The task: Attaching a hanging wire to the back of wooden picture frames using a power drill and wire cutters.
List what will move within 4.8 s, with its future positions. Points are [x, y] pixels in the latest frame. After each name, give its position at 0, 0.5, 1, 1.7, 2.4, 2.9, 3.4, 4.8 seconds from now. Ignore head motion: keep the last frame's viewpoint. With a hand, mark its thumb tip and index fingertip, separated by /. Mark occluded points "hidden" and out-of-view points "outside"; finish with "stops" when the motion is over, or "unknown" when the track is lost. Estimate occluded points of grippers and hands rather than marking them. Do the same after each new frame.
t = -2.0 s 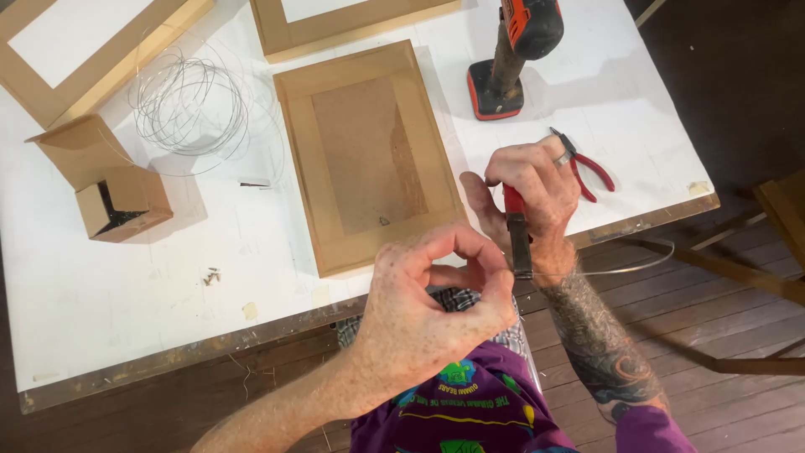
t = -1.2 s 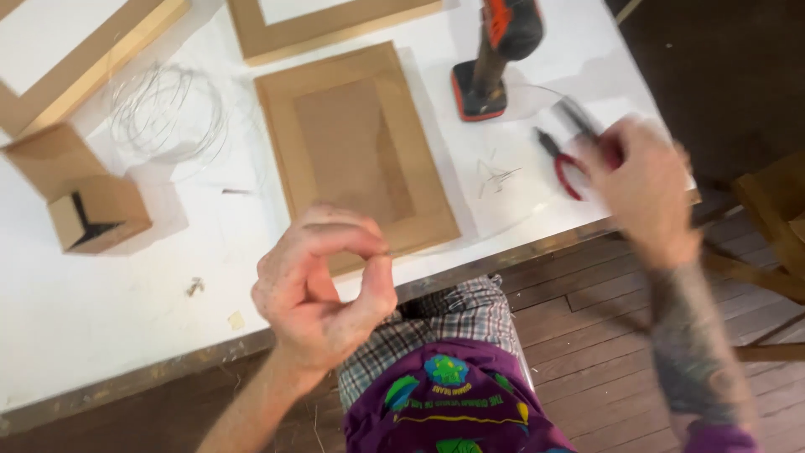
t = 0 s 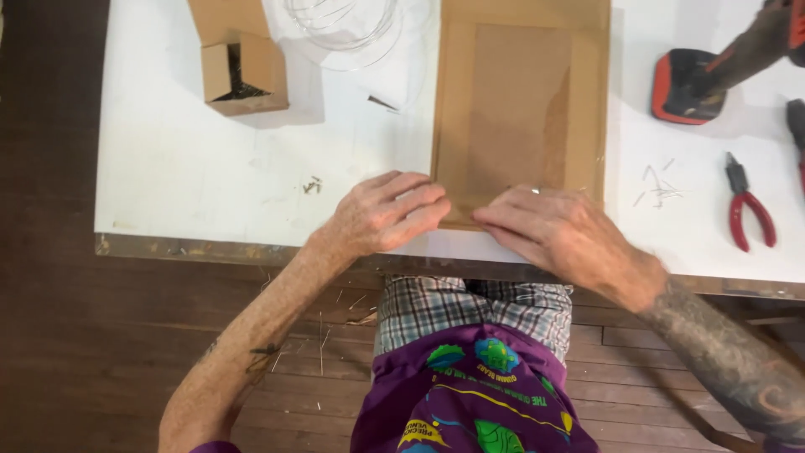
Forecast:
cut length of thin silver wire: [541, 191] [535, 170] [566, 139] [568, 130] [569, 130] [522, 195] [566, 201] [563, 205]
left hand: [443, 215]/[445, 209] [435, 213]/[426, 188] [433, 213]/[429, 190] stops
right hand: [490, 225]/[480, 222] [470, 205]/[460, 197] [465, 204]/[456, 200] [463, 203]/[453, 198] [462, 202]/[455, 200] [541, 191]/[538, 186] [600, 199]/[606, 196] [603, 201]/[612, 205]

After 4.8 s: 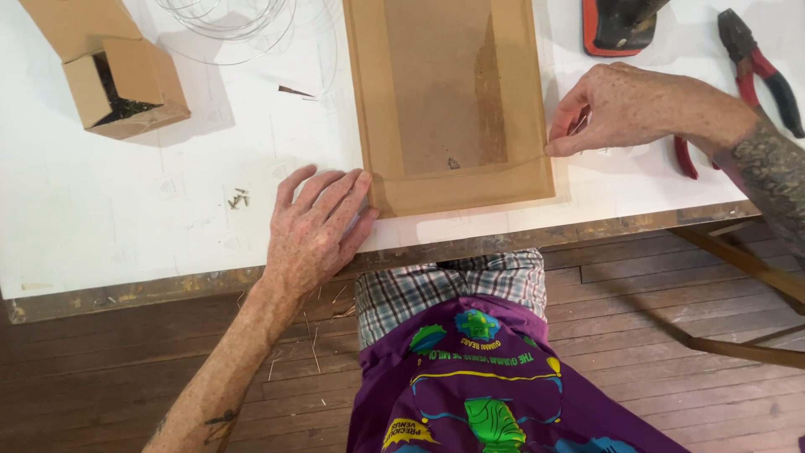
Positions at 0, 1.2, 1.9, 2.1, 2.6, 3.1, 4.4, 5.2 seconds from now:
small red-handled pliers: [684, 151] [684, 151] [684, 151] [684, 151] [699, 124] [607, 225] [579, 226] [579, 243]
cut length of thin silver wire: [509, 166] [498, 171] [503, 162] [489, 172] [537, 125] [573, 187] [572, 271] [649, 167]
left hand: [372, 206]/[367, 178] [376, 205]/[367, 180] [487, 172]/[499, 120] [482, 190]/[480, 153] [531, 196]/[533, 141] [592, 246]/[607, 171] [585, 246]/[569, 205] [607, 257]/[592, 289]
right hand: [550, 153]/[561, 155] [530, 171]/[561, 153] [498, 175]/[519, 157] [491, 205]/[509, 175] [671, 137]/[708, 140] [582, 237]/[557, 211] [613, 205]/[568, 141] [638, 191]/[619, 165]

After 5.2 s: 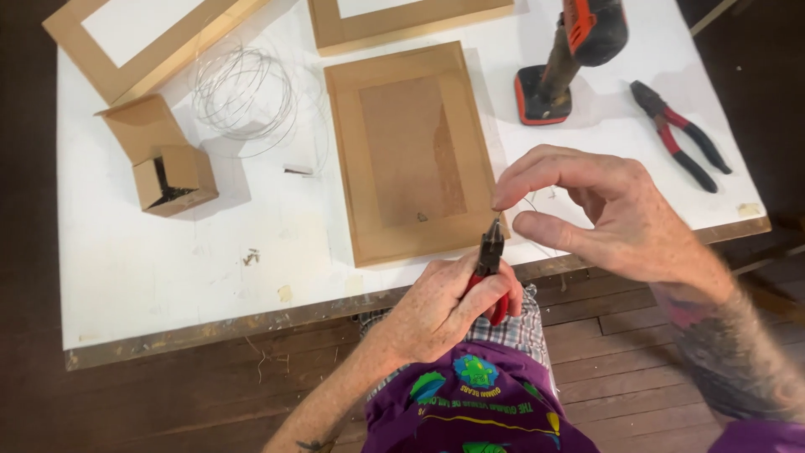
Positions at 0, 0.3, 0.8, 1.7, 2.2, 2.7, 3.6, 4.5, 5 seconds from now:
small red-handled pliers: [491, 267] [487, 264] [479, 259] [456, 235] [455, 234] [471, 267] [461, 249] [467, 242] [473, 241]
cut length of thin silver wire: [531, 206] [541, 268] [591, 280] [562, 278] [559, 284] [599, 276] [500, 226] [581, 305] [593, 318]
left hand: [508, 275]/[510, 305] [504, 274]/[503, 302] [496, 269]/[508, 282] [465, 246]/[463, 265] [461, 250]/[465, 265] [484, 278]/[479, 308] [466, 260]/[464, 270] [465, 251]/[471, 288] [470, 252]/[478, 283]
right hand: [515, 223]/[499, 205] [509, 222]/[500, 221] [499, 213]/[498, 225] [512, 218]/[505, 183] [503, 199]/[510, 207] [501, 193]/[472, 189] [511, 227]/[505, 207] [492, 234]/[502, 210] [523, 241]/[508, 240]

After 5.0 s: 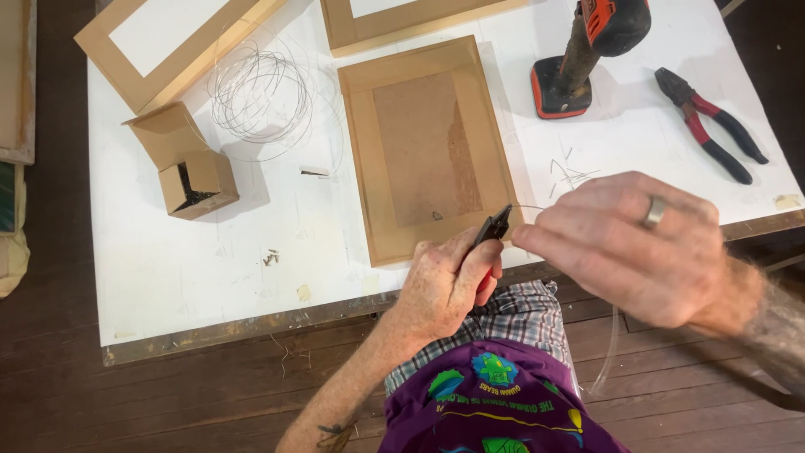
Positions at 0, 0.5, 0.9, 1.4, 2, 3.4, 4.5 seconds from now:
small red-handled pliers: [488, 237] [498, 256] [496, 251] [497, 250] [496, 247] [501, 251] [504, 258]
cut length of thin silver wire: [614, 315] [639, 275] [593, 232] [689, 351] [521, 249] [684, 355] [636, 300]
left hand: [485, 247]/[494, 278] [502, 265]/[498, 296] [485, 266]/[497, 291] [491, 264]/[496, 283] [492, 256]/[491, 293] [496, 263]/[494, 297] [502, 269]/[497, 296]
right hand: [539, 236]/[524, 235] [532, 195]/[527, 209] [547, 221]/[538, 215] [540, 236]/[539, 206] [533, 250]/[538, 209] [543, 240]/[545, 219] [546, 236]/[539, 250]

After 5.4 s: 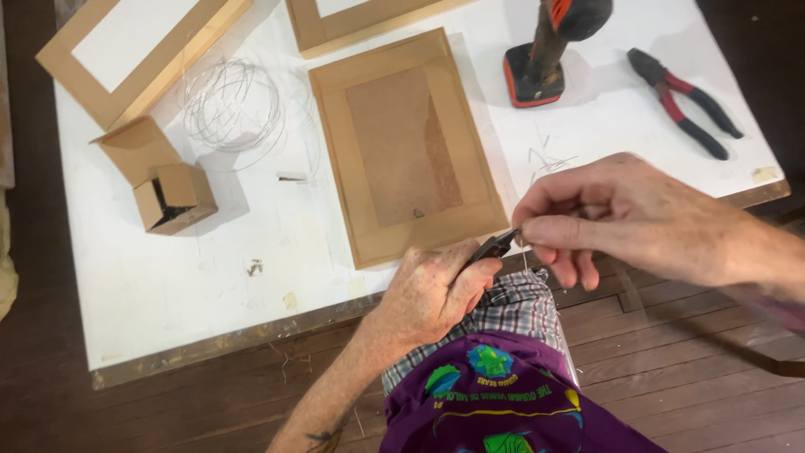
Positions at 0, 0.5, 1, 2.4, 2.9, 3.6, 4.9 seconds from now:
small red-handled pliers: [488, 252] [480, 247] [480, 247] [478, 244] [477, 240] [506, 232] [518, 229]
cut length of thin silver wire: [623, 283] [635, 316] [630, 310] [622, 301] [611, 287] [658, 231] [472, 104]
left hand: [490, 263]/[473, 292] [475, 256]/[480, 293] [480, 257]/[479, 293] [477, 254]/[477, 293] [484, 250]/[467, 258] [488, 251]/[529, 216] [473, 212]/[476, 208]
right hand: [530, 235]/[521, 261] [513, 237]/[513, 211] [513, 245]/[525, 195] [521, 225]/[512, 209] [520, 227]/[517, 254] [497, 248]/[465, 229] [502, 240]/[511, 216]

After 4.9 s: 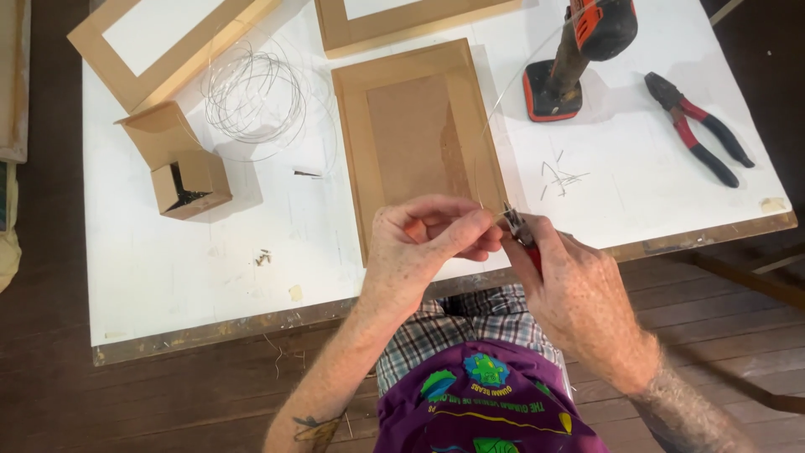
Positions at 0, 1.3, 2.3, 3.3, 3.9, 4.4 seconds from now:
small red-handled pliers: [526, 240] [507, 244] [504, 225] [538, 239] [548, 243] [534, 234]
cut length of thin silver wire: [491, 116] [491, 140] [490, 122] [480, 228] [487, 234] [486, 238]
left hand: [485, 220]/[488, 216] [487, 232]/[497, 199] [492, 212]/[497, 186] [470, 227]/[476, 215] [481, 246]/[481, 222] [502, 249]/[496, 230]
right hand: [509, 250]/[520, 227] [505, 263]/[503, 229] [475, 229]/[505, 258] [477, 225]/[484, 214] [495, 236]/[502, 228] [490, 236]/[499, 231]

